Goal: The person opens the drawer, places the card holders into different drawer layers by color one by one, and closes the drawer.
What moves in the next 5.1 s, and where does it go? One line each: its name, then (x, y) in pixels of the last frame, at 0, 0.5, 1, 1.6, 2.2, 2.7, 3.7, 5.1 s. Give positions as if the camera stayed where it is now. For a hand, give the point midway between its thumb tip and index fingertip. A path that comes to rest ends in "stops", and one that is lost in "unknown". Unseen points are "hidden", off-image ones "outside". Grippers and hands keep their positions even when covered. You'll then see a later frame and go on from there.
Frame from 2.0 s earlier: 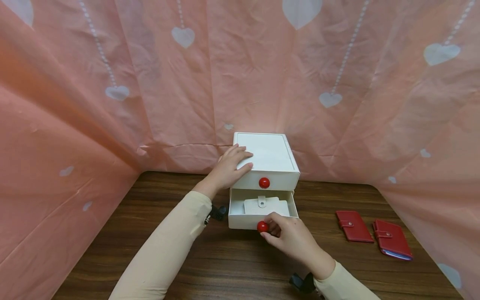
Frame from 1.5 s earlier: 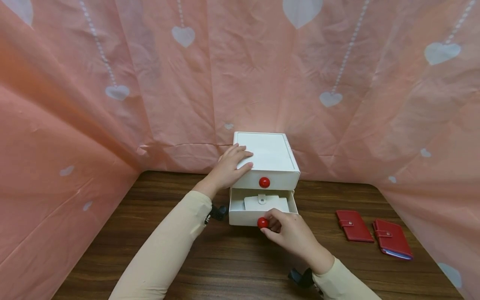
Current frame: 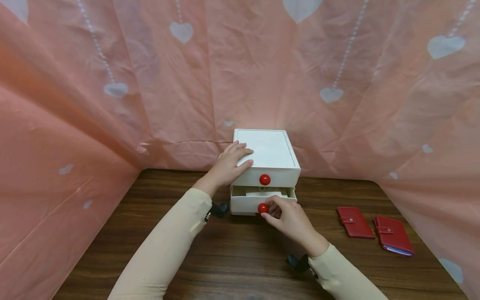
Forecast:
white drawer with red knob: (263, 204) (263, 200) (263, 196) stops
right hand: (267, 212) (267, 206) (267, 201) (267, 200) (266, 199) (266, 199) (270, 202) (267, 215)

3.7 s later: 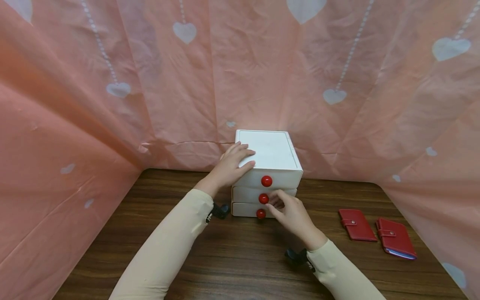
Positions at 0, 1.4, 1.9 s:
right hand: (271, 203) (268, 216) (268, 216)

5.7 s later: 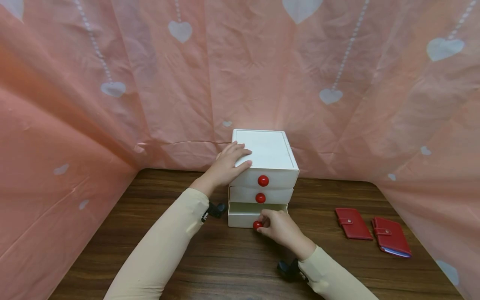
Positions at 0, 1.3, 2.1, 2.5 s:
right hand: (263, 227) (264, 232) (264, 237) (264, 237)

